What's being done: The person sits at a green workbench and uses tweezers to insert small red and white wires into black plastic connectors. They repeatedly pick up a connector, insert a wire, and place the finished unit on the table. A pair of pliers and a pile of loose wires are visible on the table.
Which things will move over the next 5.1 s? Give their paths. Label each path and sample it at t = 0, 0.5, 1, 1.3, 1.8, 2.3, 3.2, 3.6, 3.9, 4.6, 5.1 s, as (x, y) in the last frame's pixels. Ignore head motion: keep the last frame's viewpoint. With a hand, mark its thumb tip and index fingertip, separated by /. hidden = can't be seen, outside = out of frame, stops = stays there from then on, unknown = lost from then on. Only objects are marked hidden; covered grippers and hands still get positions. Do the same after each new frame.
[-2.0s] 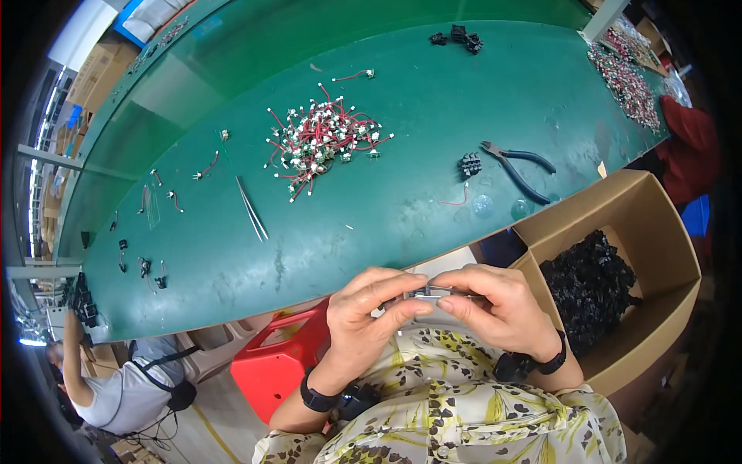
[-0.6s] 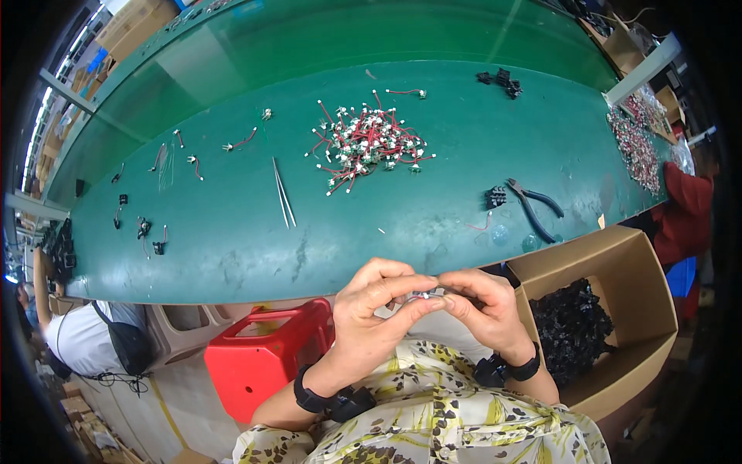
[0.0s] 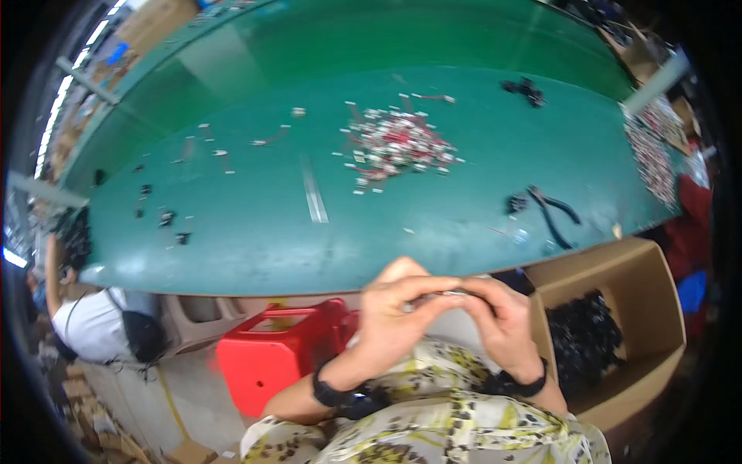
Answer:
metal tweezers: (454, 292) (452, 290) (481, 295) (492, 272) (506, 238) (524, 162) (503, 117) (508, 231) (492, 290) (494, 297) (468, 319)
small black connector with wire: (283, 236) (203, 200) (178, 185) stops
small black connector: hidden hidden (449, 281) (463, 291) (466, 278) (446, 236) (444, 234) (420, 242) (433, 288) (448, 294) (445, 286)
red wire with white ends: hidden hidden hidden hidden hidden hidden (473, 117) (462, 221) (457, 280) (466, 282) (457, 289)
left hand: (454, 304)/(454, 282) (215, 229)/(175, 215) (423, 250)/(464, 252) (453, 294)/(468, 267) (455, 277)/(472, 260) (441, 246)/(450, 222) (445, 250)/(448, 223) (421, 261)/(425, 226) (432, 307)/(443, 274) (450, 310)/(455, 274) (435, 295)/(452, 267)
right hand: (466, 299)/(466, 284) (447, 298)/(447, 283) (463, 302)/(466, 268) (467, 307)/(471, 271) (521, 242)/(510, 220) (511, 170)/(512, 161) (485, 131)/(489, 134) (483, 245)/(482, 236) (473, 299)/(473, 289) (474, 293)/(472, 275) (475, 306)/(470, 289)

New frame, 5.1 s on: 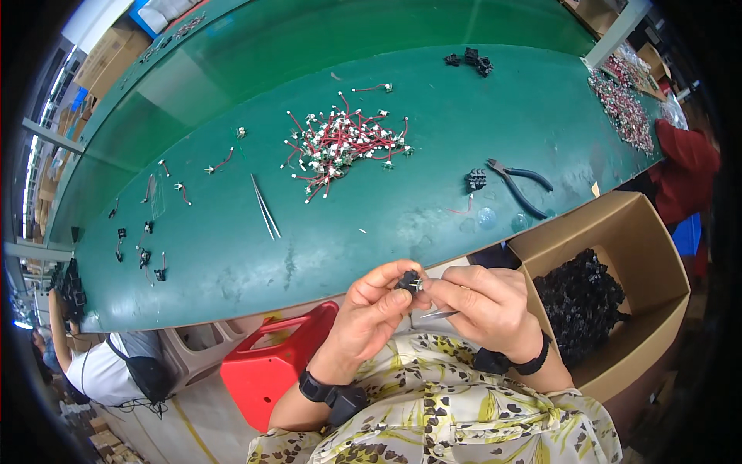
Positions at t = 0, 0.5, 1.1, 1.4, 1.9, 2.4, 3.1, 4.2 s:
metal tweezers: (438, 313) (431, 318) (451, 301) (437, 312) (467, 302) (452, 311) (441, 304) (429, 296)
small black connector: (409, 282) (413, 287) (416, 290) (417, 290) (433, 295) (414, 301) (422, 301) (413, 293)
red wire with white ends: (422, 284) (423, 292) (428, 298) (434, 300) (444, 303) (430, 326) (439, 332) (440, 319)
left hand: (400, 293)/(415, 261) (415, 308)/(422, 272) (402, 293)/(417, 269) (411, 300)/(422, 273) (419, 300)/(427, 289) (434, 310)/(441, 296) (422, 315)/(428, 287) (419, 299)/(421, 281)
right hand: (446, 298)/(433, 282) (443, 305)/(432, 290) (433, 308)/(432, 282) (434, 314)/(428, 289) (446, 304)/(440, 279) (452, 314)/(441, 290) (455, 314)/(457, 300) (441, 305)/(440, 285)

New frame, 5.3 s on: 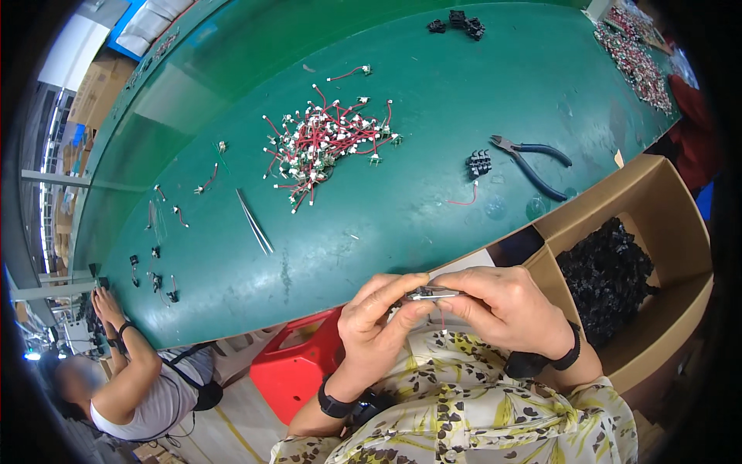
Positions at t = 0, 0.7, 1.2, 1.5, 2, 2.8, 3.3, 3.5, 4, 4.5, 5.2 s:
metal tweezers: (438, 293) (428, 288) (459, 286) (438, 300) (423, 302) (442, 279) (417, 298) (414, 298) (406, 286) (460, 281) (446, 277)
small black connector: (419, 292) (419, 289) (403, 283) (414, 291) (419, 296) (397, 286) (410, 295) (409, 297) (403, 285) (186, 254) (150, 238)
red wire with white ends: (442, 317) (437, 300) (433, 288) (420, 318) (410, 327) hidden hidden hidden hidden hidden (147, 217)
left hand: (429, 304)/(421, 276) (425, 294)/(419, 277) (408, 298)/(390, 270) (417, 317)/(404, 282) (421, 316)/(408, 288) (399, 306)/(384, 279) (410, 313)/(405, 287) (414, 310)/(408, 288) (406, 294)/(400, 275) (179, 285)/(155, 274) (367, 259)/(394, 213)
right hand: (446, 302)/(440, 282) (444, 294)/(439, 279) (449, 304)/(446, 276) (432, 314)/(426, 294) (433, 307)/(429, 293) (444, 290)/(442, 274) (431, 304)/(428, 289) (441, 298)/(434, 287) (428, 289)/(420, 279) (444, 290)/(437, 267) (422, 286)/(410, 256)

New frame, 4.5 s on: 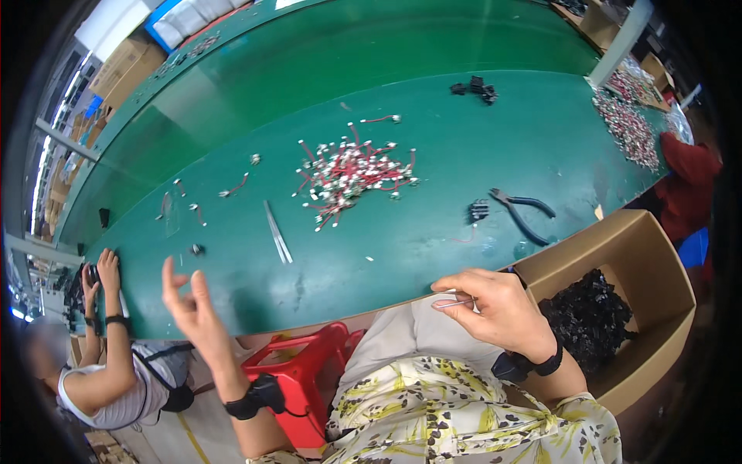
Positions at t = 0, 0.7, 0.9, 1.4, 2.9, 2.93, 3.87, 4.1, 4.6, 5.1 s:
metal tweezers: (457, 302) (445, 297) (467, 278) (434, 221) (475, 324) (474, 327) (471, 337) (491, 312) (480, 314) (444, 320)
small black connector: (197, 249) (165, 225) stops
small black connector: hidden (408, 291) (421, 269) (379, 263) (415, 320) (418, 320) (436, 330) (436, 307) (440, 312) (442, 311)
red wire with white ends: hidden hidden hidden hidden (445, 338) (450, 338) (465, 335) (446, 333) (451, 339) (457, 327)
left hand: (195, 273)/(171, 258) (388, 272)/(408, 241) (384, 271)/(406, 250) (397, 286)/(392, 258) (423, 331)/(421, 300) (423, 331)/(420, 299) (431, 348)/(437, 318) (425, 319)/(433, 294) (430, 324)/(432, 292) (432, 330)/(435, 309)
right hand: (443, 309)/(438, 288) (425, 304)/(418, 277) (436, 284)/(432, 268) (427, 224)/(428, 211) (451, 332)/(441, 322) (454, 331)/(445, 321) (451, 335)/(443, 327) (465, 323)/(462, 296) (461, 324)/(462, 306) (462, 330)/(460, 316)

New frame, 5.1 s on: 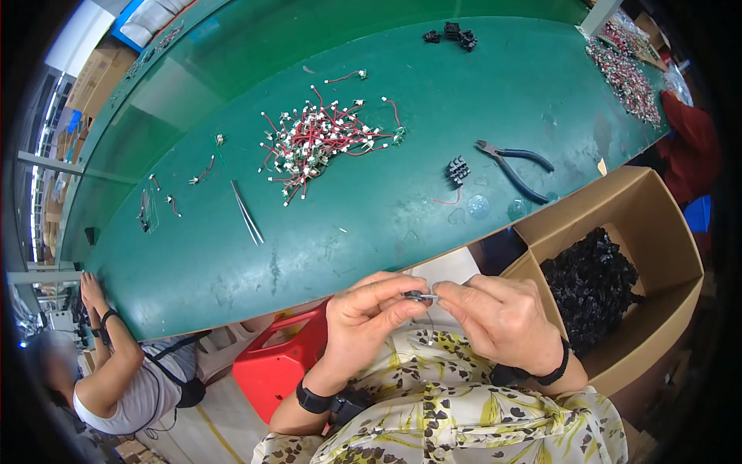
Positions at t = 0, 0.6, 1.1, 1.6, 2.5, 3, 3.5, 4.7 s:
metal tweezers: (429, 297) (424, 285) (428, 295) (440, 272) (382, 280) (472, 175) (499, 216) (439, 142)
small black connector: (414, 296) (403, 279) (417, 295) (402, 275) (196, 256) (137, 245) stops
block of black connectors: (458, 171) (458, 171) (458, 171) (458, 171) (458, 171) (458, 176) (460, 232) (393, 268)
red wire with white ends: (428, 318) (411, 309) (433, 311) (429, 289) hidden hidden (129, 251) (129, 251)
left hand: (417, 308)/(419, 284) (408, 288)/(409, 267) (419, 304)/(418, 282) (412, 288)/(402, 256) (352, 294)/(344, 273) (380, 253)/(383, 227) (423, 252)/(419, 205) (389, 279)/(400, 253)
right hand: (451, 307)/(446, 292) (432, 296)/(426, 280) (438, 302)/(434, 285) (437, 285)/(433, 263) (396, 288)/(395, 276) (468, 190)/(451, 159) (471, 251)/(453, 203) (426, 158)/(425, 144)

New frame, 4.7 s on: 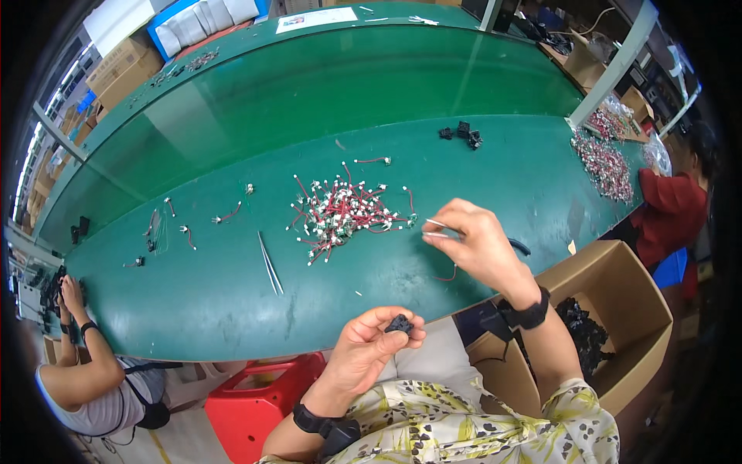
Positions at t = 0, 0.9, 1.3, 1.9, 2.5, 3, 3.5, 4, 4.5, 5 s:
metal tweezers: (444, 230) (452, 278) (463, 309) (480, 307) (474, 367) (466, 372) (470, 351) (460, 361) (446, 344) (445, 347)
block of black connectors: (399, 326) (395, 297) (406, 321) (414, 331) (425, 332) (429, 339) (431, 347) (423, 349) (417, 346) (413, 347)
red wire with white ends: (412, 202) (422, 287) (436, 314) (443, 330) (445, 332) (444, 341) (463, 362) (449, 371) (447, 368) (444, 364)
left hand: (397, 334)/(406, 315) (405, 304)/(402, 281) (425, 331)/(413, 304) (426, 341)/(424, 316) (429, 348)/(434, 320) (436, 358)/(440, 326) (436, 366)/(442, 335) (436, 352)/(444, 343) (434, 350)/(439, 330) (434, 357)/(435, 335)
right hand: (432, 241)/(432, 229) (427, 284)/(415, 276) (443, 311)/(429, 308) (454, 326)/(445, 326) (450, 345)/(450, 335) (454, 349)/(450, 341) (445, 352)/(441, 329) (454, 362)/(441, 336) (459, 353)/(458, 337) (462, 355)/(456, 340)

